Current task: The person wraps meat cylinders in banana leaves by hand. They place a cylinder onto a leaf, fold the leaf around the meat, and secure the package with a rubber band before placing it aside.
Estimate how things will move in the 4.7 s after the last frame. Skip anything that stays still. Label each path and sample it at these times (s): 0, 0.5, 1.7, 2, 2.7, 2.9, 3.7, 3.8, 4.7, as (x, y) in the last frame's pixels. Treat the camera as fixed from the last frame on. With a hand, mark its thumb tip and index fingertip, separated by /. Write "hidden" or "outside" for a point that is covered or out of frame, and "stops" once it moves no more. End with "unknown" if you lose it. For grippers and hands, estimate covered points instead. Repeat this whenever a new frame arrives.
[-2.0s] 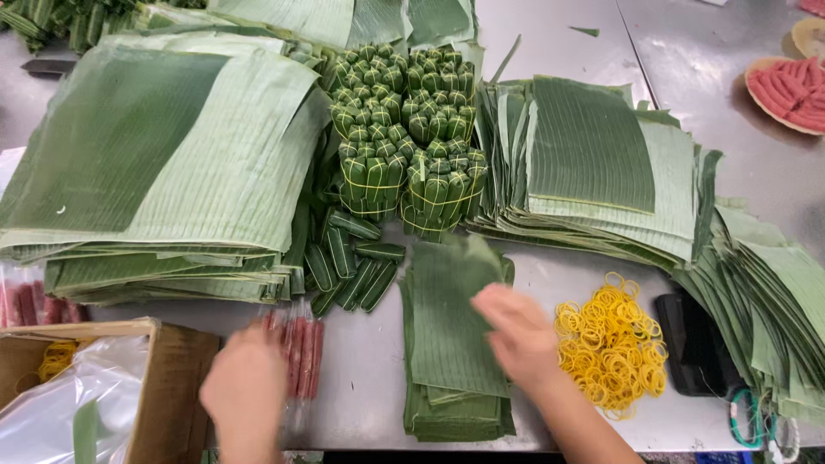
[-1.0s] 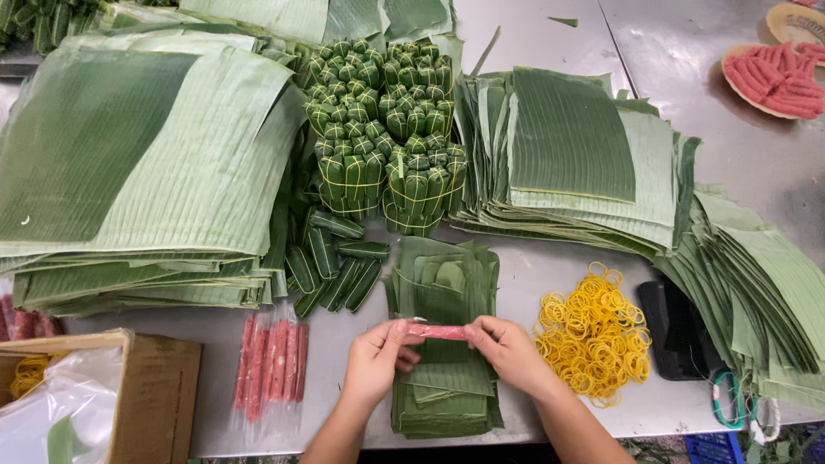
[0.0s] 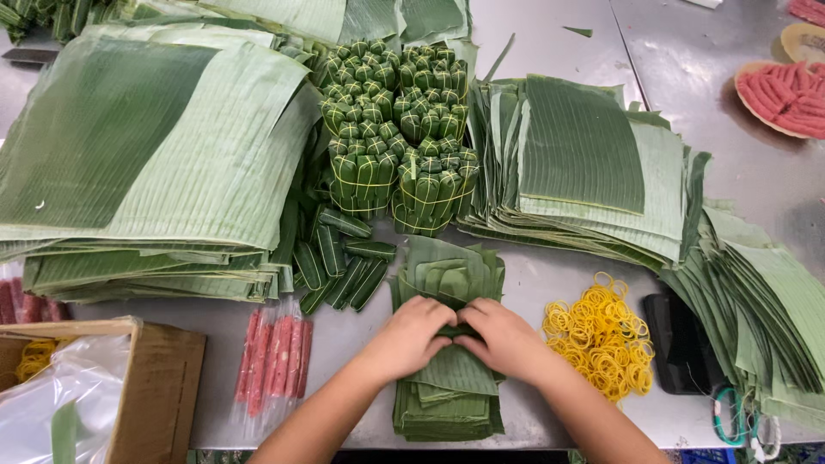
folded banana leaf strip: (451, 316) (441, 300) hidden hidden hidden hidden hidden hidden hidden
banana leaf wrapper: (454, 367) (465, 358) (454, 304) (467, 292) (461, 272) (473, 300) (469, 317) (468, 314) (464, 323)
left hand: (447, 344)/(450, 324) (437, 395)/(443, 361) (440, 317)/(438, 305) (441, 311)/(439, 296) (452, 283)/(442, 255) (473, 307)/(473, 274) (463, 356)/(479, 272) (465, 355)/(478, 272) (478, 333)/(498, 339)
right hand: (462, 342)/(461, 322) (460, 324)/(455, 302) (454, 327)/(456, 305) (451, 315)/(451, 296) (466, 288)/(462, 262) (487, 300)/(480, 261) (487, 347)/(484, 288) (486, 348)/(480, 293) (475, 342)/(474, 321)

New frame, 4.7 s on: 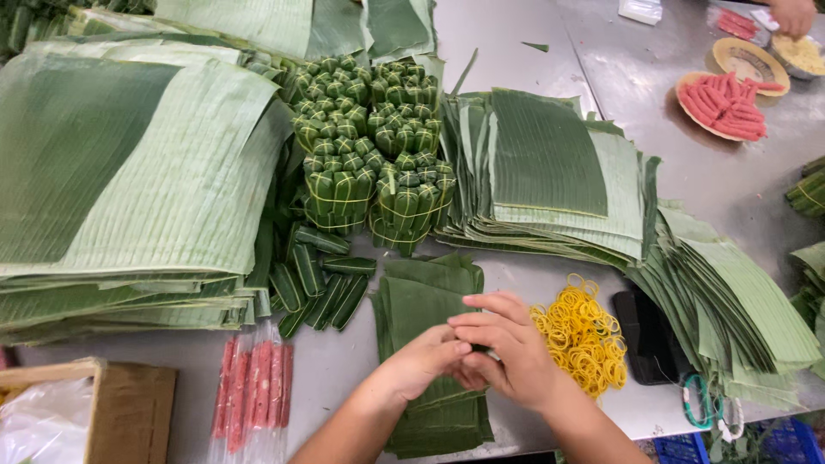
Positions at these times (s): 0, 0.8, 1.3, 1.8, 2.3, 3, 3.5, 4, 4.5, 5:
banana leaf wrapper: (474, 351) (472, 333) (459, 341) (446, 315) (440, 304) (423, 304) (425, 296) (330, 270) stops
yellow rubber band: hidden hidden hidden (462, 310) (438, 315) (439, 309) (424, 303) hidden hidden hidden
dark green banana leaf sheet: (547, 153) (547, 153) (547, 153) (547, 153) (547, 153) (547, 153) (547, 153) (547, 153) (541, 145) (527, 166)
left hand: (461, 345)/(479, 348) (479, 369)/(470, 291) (471, 384)/(455, 290) (451, 359)/(455, 281) (444, 340)/(425, 263) (457, 320)/(407, 273) (451, 338)/(426, 258) (361, 314)/(342, 249) (462, 259)/(464, 235) (449, 227)/(452, 201)
right hand: (461, 355)/(459, 334) (502, 288)/(483, 288) (563, 273)/(574, 274) (478, 306)/(465, 308) (461, 358)/(464, 359) (448, 300)/(441, 257) (440, 288)/(419, 277) (494, 207)/(496, 201) (519, 187)/(523, 180) (557, 281)/(557, 261)

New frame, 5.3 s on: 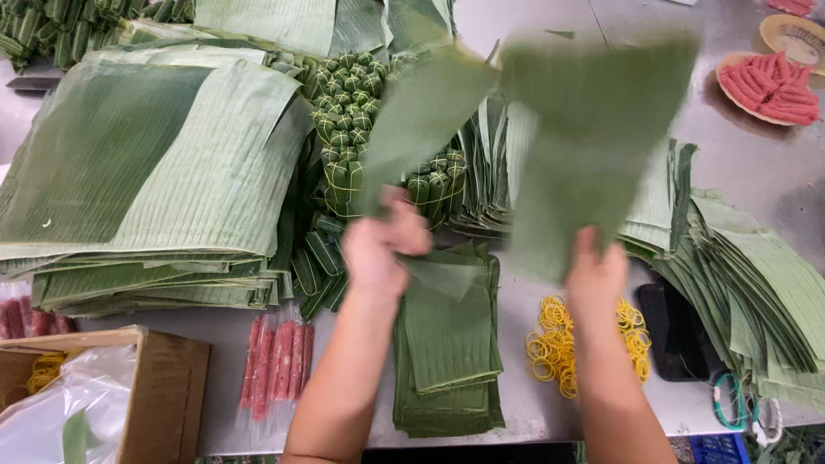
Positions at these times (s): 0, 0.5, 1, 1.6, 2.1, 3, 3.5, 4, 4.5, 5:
dark green banana leaf sheet: (516, 148) (449, 154) (292, 172) (152, 302) (496, 288) (460, 338) (444, 315) (436, 318) (436, 318) (436, 309)
pink meat stick in plastic: hidden hidden hidden hidden hidden (270, 355) (269, 340) (417, 347) (433, 341) (436, 333)
left hand: (393, 219)/(399, 205) (443, 218)/(457, 210) (336, 212)/(337, 196) (201, 295)/(197, 242) (457, 316)/(471, 301) (422, 364)/(416, 345) (272, 348)/(255, 349) (387, 354)/(390, 338) (414, 338)/(405, 340) (432, 384)/(431, 343)
right hand: (582, 232)/(579, 226) (498, 230)/(490, 226) (605, 220)/(640, 201) (549, 197)/(543, 188) (508, 277)/(495, 260) (487, 341)/(478, 325) (446, 379)/(425, 356) (458, 351)/(446, 324) (458, 343)/(476, 354) (450, 374)/(442, 341)

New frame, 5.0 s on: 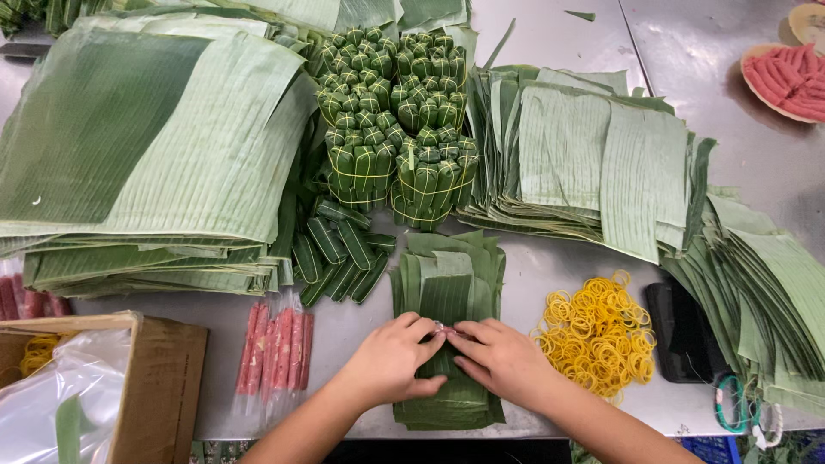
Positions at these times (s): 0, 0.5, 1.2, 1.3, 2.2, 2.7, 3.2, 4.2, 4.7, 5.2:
dark green banana leaf sheet: (446, 307) (452, 302) (449, 292) (445, 289) (455, 319) (452, 321) (449, 297) hidden hidden hidden
banana leaf wrapper: (483, 299) (483, 299) (483, 299) (483, 299) (460, 369) (456, 369) (443, 341) (448, 317) (450, 276) (466, 273)
left hand: (438, 382)/(439, 339) (445, 344)/(440, 329) (437, 327)/(438, 308) (435, 310)/(434, 297) (432, 381)/(444, 353) (437, 367)/(440, 356) (445, 304)/(443, 296) (443, 307)/(442, 293) (444, 288)/(441, 265) (461, 279)/(467, 254)
right hand: (457, 371)/(449, 338) (457, 353)/(456, 326) (452, 325)/(450, 305) (450, 312)/(450, 296) (461, 340)/(455, 316) (465, 374)/(454, 313) (457, 333)/(457, 310) (457, 324)/(452, 300) (467, 292)/(457, 270) (479, 291)/(476, 246)

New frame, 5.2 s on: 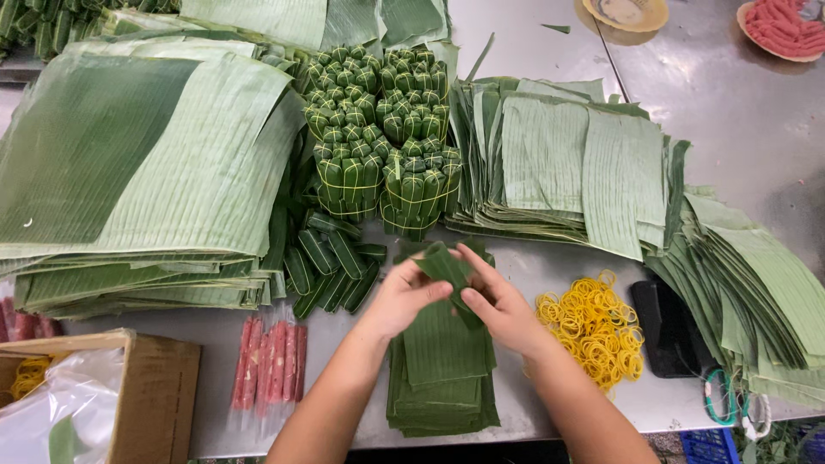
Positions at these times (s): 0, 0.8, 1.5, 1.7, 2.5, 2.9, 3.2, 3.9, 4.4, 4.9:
banana leaf wrapper: (450, 280) (468, 299) (468, 331) (467, 337) (474, 340) (467, 318) (468, 320) (465, 337) (443, 308) (443, 319)
yellow rubber band: hidden hidden hidden hidden hidden hidden hidden (490, 293) (441, 306) (460, 313)
left hand: (446, 286)/(452, 261) (455, 341)/(460, 263) (454, 325)/(485, 322) (454, 329)/(479, 317) (474, 376)/(482, 287) (475, 358)/(459, 273) (470, 360)/(462, 273) (458, 376)/(465, 288) (443, 340)/(452, 273) (471, 339)/(428, 295)
right hand: (464, 297)/(460, 253) (472, 332)/(469, 278) (450, 327)/(446, 314) (450, 334)/(448, 308) (488, 296)/(477, 295) (547, 288)/(546, 278) (541, 293)/(541, 286) (507, 283)/(502, 299) (441, 349)/(452, 344) (472, 309)/(466, 273)

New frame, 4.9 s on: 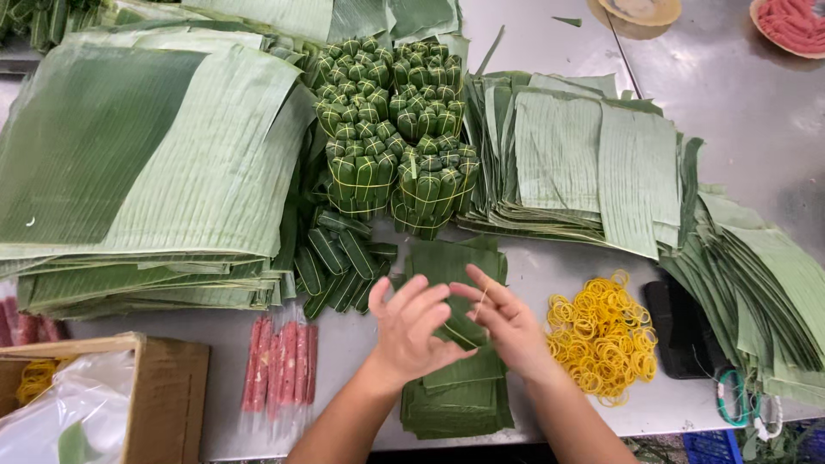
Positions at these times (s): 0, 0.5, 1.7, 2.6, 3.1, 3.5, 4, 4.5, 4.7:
pale banana leaf strip: (628, 179) (628, 179) (340, 244) (459, 341) (446, 356) (481, 386) (444, 317) (444, 322) (446, 325)
yellow rubber band: (472, 316) (462, 330) hidden hidden hidden hidden hidden hidden hidden
pink meat stick in plastic: hidden hidden hidden hidden hidden (258, 368) (258, 368) (253, 341) (372, 351)
left hand: (484, 342)/(443, 299) (482, 374)/(469, 281) (362, 260)/(374, 250) (451, 302)/(466, 297) (451, 298)/(451, 320) (479, 403)/(475, 393) (252, 368)/(229, 379) (265, 350)/(246, 345) (365, 356)/(360, 336)
right hand: (482, 311)/(473, 274) (479, 334)/(468, 300) (590, 364)/(573, 329) (495, 313)/(499, 298) (576, 324)/(576, 316) (488, 358)/(499, 353) (442, 356)/(424, 341) (434, 383)/(428, 343) (455, 358)/(440, 316)

